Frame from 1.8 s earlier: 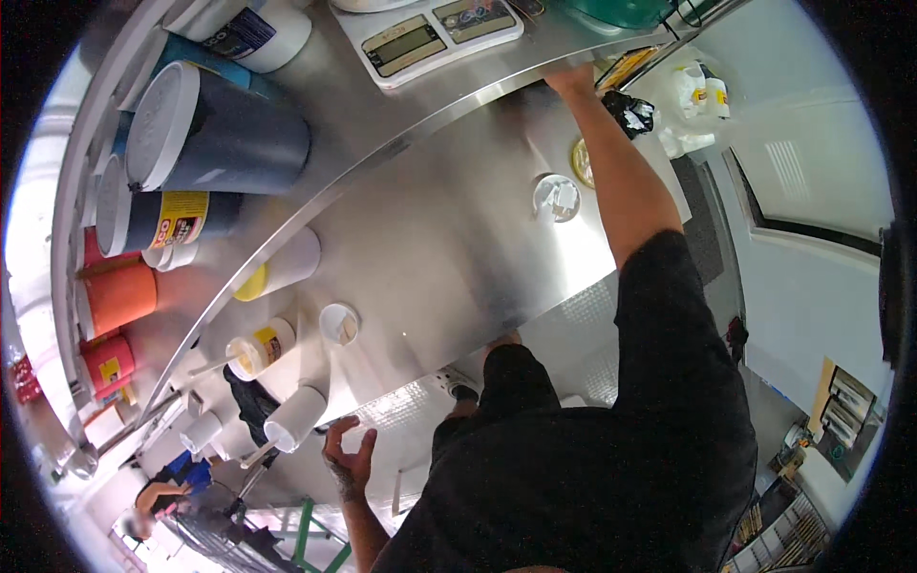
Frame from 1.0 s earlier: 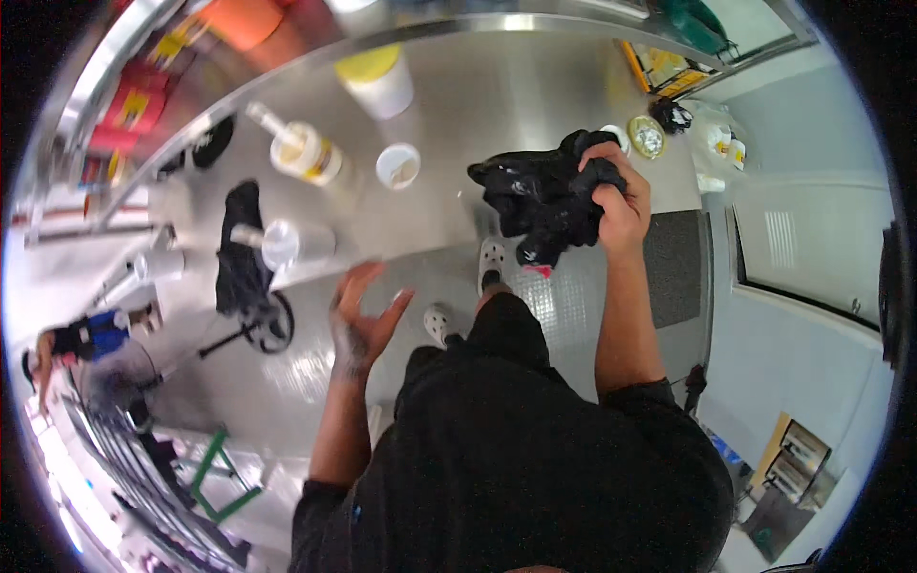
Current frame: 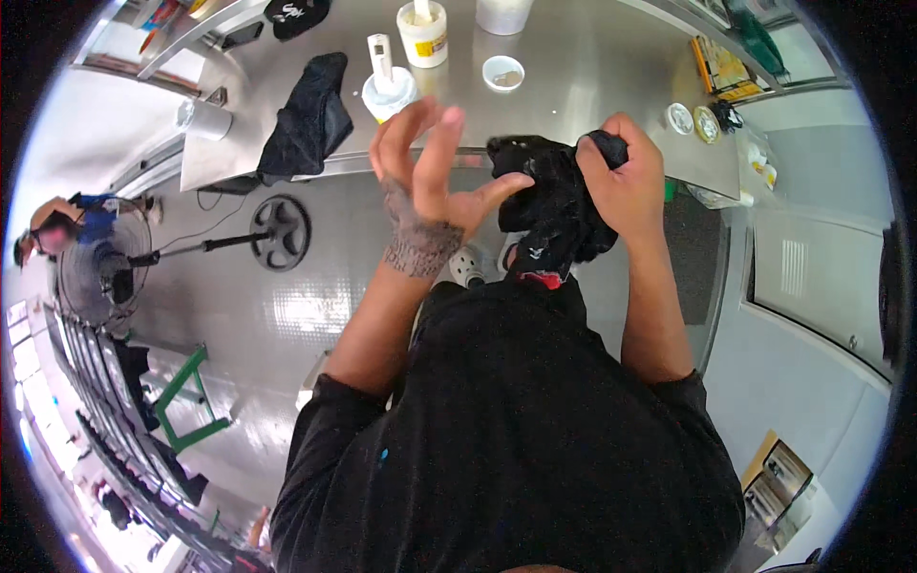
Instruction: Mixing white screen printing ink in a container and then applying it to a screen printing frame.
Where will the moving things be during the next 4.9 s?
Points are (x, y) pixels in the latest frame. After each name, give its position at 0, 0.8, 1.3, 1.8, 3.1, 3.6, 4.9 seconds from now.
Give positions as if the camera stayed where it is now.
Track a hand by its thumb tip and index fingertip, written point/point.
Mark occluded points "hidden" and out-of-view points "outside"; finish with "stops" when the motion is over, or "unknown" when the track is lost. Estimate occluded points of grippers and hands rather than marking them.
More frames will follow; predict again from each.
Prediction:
black rag with red print: (552, 201) (513, 188) (493, 199) (410, 220) (364, 147) (382, 164) (466, 208)
tub of white ink: (390, 97) (390, 97) (390, 97) (390, 97) (390, 97) (403, 81) (417, 83)
ink-smeared white spatula: (381, 62) (381, 62) (381, 62) (381, 62) (381, 62) (386, 39) (420, 66)
left hand: (525, 176)/(459, 111) (563, 232)/(521, 141) (522, 214)/(485, 134) (394, 197)/(380, 188) (292, 75)/(315, 66) (385, 76)/(392, 69) (403, 148)/(375, 117)
right hand: (582, 146)/(599, 149) (534, 147)/(548, 150) (517, 140)/(527, 145) (442, 175)/(447, 174) (453, 152)/(442, 160) (446, 93)/(445, 100) (475, 139)/(501, 136)

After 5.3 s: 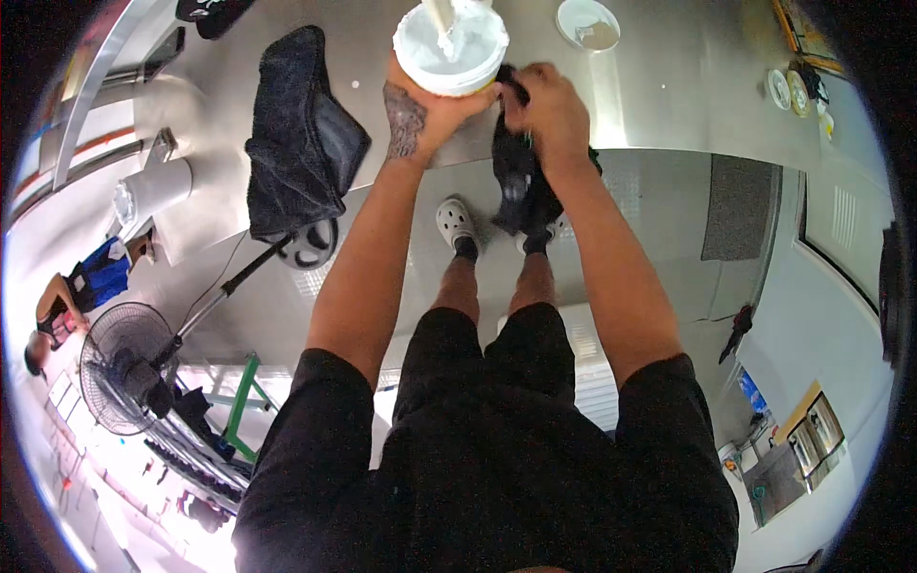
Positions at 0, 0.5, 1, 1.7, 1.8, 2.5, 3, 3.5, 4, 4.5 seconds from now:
black rag with red print: (524, 172) (464, 169) (553, 177) (528, 159) (547, 170) (757, 78) outside stops
tub of white ink: (450, 49) (269, 245) (271, 249) (303, 237) (323, 215) (423, 104) (422, 85) stops
ink-smeared white spatula: (443, 20) (160, 299) (183, 278) (186, 267) (200, 244) (351, 84) (363, 37) stops
tub of cream-colored ink: outside outside outside outside outside outside outside outside outside (705, 169)
long cream-white spatula: hidden hidden outside outside outside outside outside outside outside (853, 364)
left hand: (503, 110)/(449, 41) (323, 245)/(296, 218) (333, 254)/(310, 224) (362, 240)/(331, 221) (383, 220)/(342, 201) (461, 114)/(415, 111) (456, 202)/(445, 195) (431, 260)/(432, 291) (425, 323)/(424, 326) (432, 270)/(472, 229)
right hand: (509, 90)/(519, 77) (398, 54)/(398, 39) (452, 130)/(438, 125) (396, 136)/(389, 127) (445, 127)/(439, 115) unknown

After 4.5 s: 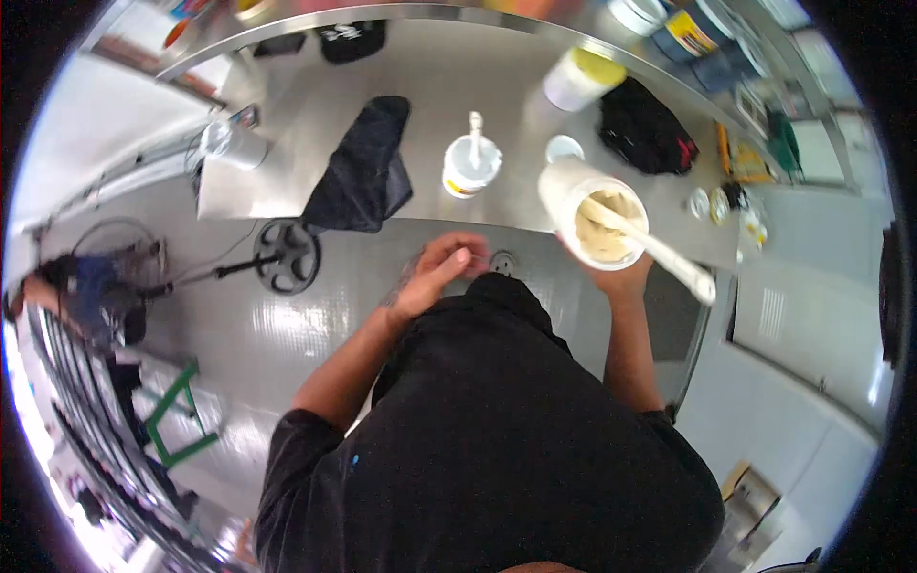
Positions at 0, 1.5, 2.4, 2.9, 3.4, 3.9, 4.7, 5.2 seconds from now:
ink-smeared white spatula: (476, 136) (476, 136) (476, 136) (511, 135) (505, 131) stops
tub of cream-colored ink: (592, 212) (325, 184) (340, 199) (328, 215) (346, 178) (346, 155) (364, 184) (362, 190)
long cream-white spatula: (649, 246) (391, 194) (421, 226) (407, 239) (400, 210) (430, 204) (505, 175) (513, 162)
left hand: (463, 250)/(481, 243) (281, 180)/(312, 156) (298, 203)/(333, 177) (289, 219)/(325, 192) (305, 179)/(343, 153) (305, 160)/(345, 131) (328, 189)/(354, 170) (327, 194)/(354, 177)
right hand: (567, 239)/(613, 186) (451, 215)/(453, 205) (488, 129)/(508, 114) (528, 125)/(544, 103) (438, 230)/(448, 218) (495, 247)/(503, 236) (566, 214)/(581, 196) (569, 186)/(587, 170)

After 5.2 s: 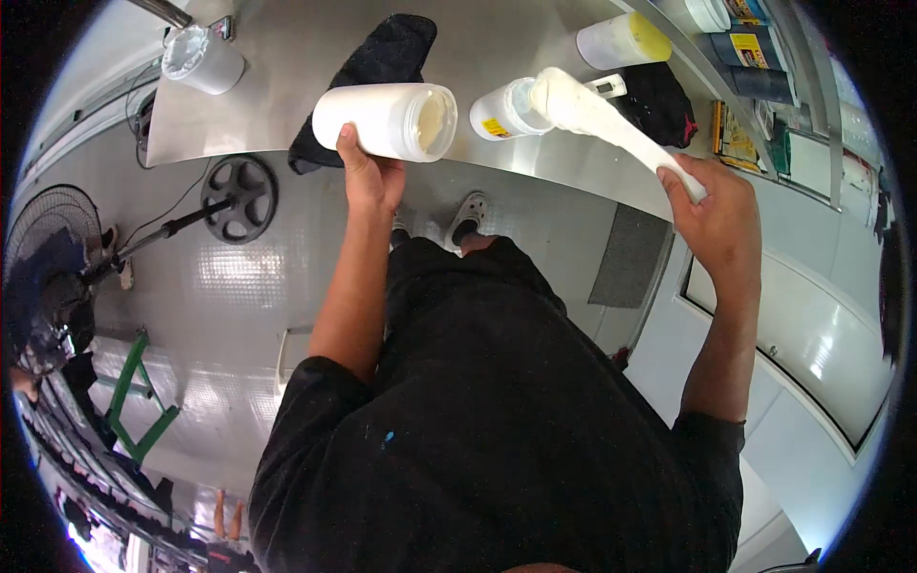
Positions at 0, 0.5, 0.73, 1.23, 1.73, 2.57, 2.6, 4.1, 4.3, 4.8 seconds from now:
tub of white ink: (509, 110) (509, 110) (509, 110) (509, 110) (509, 110) (509, 110) (509, 110) (529, 116) stops
ink-smeared white spatula: (603, 87) (603, 87) (603, 87) (603, 87) (603, 87) (603, 87) (603, 87) (591, 69) (590, 70) (581, 70)
tub of cream-colored ink: (384, 122) (380, 118) (390, 111) (412, 97) (421, 131) (463, 24) (466, 32) stops
long cream-white spatula: (613, 129) (607, 123) (613, 123) (599, 151) (498, 165) (484, 5) (486, 15) stops
small cardboard scraper piece: hidden hidden hidden hidden hidden hidden hidden (581, 122) (584, 124) (563, 114)
right hand: (668, 172)/(678, 157) (665, 161)/(678, 151) (670, 165)/(683, 153) (694, 220)/(699, 198) (551, 214)/(574, 148) (620, 142)/(619, 131) (618, 138)/(616, 129) (578, 130)/(584, 128) (581, 130)/(586, 130) (579, 123)/(575, 116)

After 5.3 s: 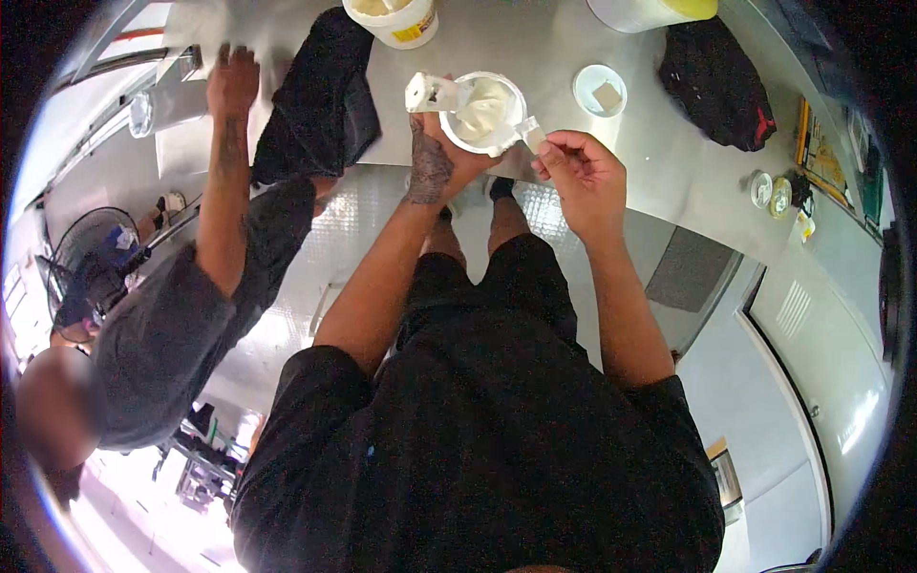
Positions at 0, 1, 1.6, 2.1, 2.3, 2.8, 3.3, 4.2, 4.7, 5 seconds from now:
ink-smeared white spatula: (436, 95) (441, 120) (439, 114) (439, 117) (437, 122) (446, 122) (444, 124) (445, 129) (440, 114) (483, 110)
small cardboard scraper piece: (532, 135) (514, 151) (541, 118) (551, 138) (555, 145) (523, 157) (529, 131) (596, 89) hidden hidden
left hand: (502, 146)/(454, 82) (501, 140)/(474, 94) (503, 151)/(476, 97) (501, 150)/(457, 89) (505, 149)/(459, 85) (505, 144)/(483, 93) (505, 150)/(475, 91) (527, 152)/(456, 91) (515, 156)/(488, 87) (521, 147)/(466, 84)
right hand: (544, 149)/(545, 141) (514, 165)/(513, 161) (556, 131)/(560, 117) (578, 156)/(575, 145) (568, 165)/(574, 155) (533, 177)/(540, 168) (546, 159)/(543, 146) (601, 101)/(619, 69) (413, 123)/(473, 108) (517, 57)/(542, 128)

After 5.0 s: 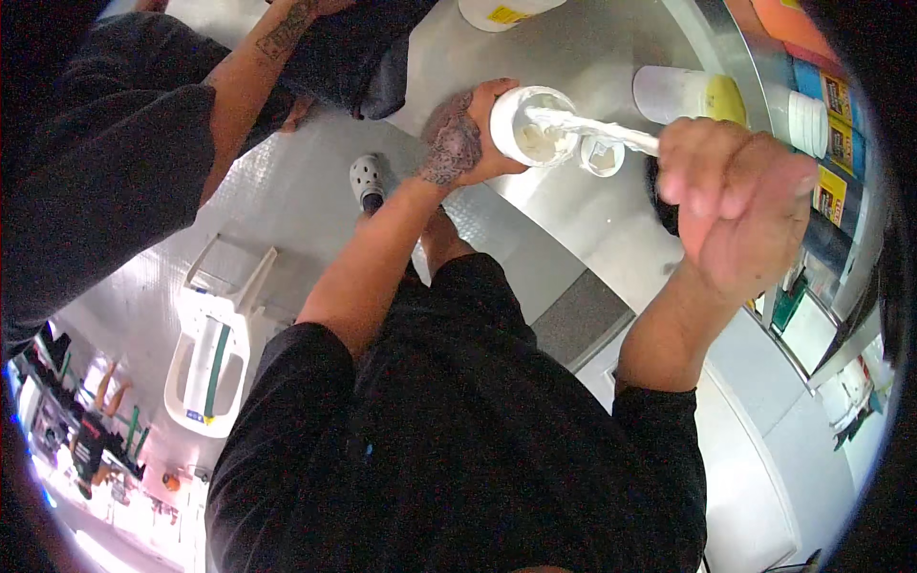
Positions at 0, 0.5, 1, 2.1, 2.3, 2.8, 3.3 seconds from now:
ink-smeared white spatula: (602, 132) (624, 142) (575, 143) (541, 149) (568, 141) (574, 135) (589, 128)
left hand: (534, 169)/(520, 89) (531, 168)/(531, 88) (506, 167)/(519, 89) (521, 168)/(503, 89) (522, 167)/(504, 89) (507, 171)/(521, 93) (530, 166)/(511, 89)
right hand: (789, 185)/(727, 201) (773, 135)/(716, 156) (646, 130)/(618, 133) (624, 151)/(609, 168) (638, 159)/(632, 174) (671, 169)/(646, 179) (664, 157)/(639, 169)

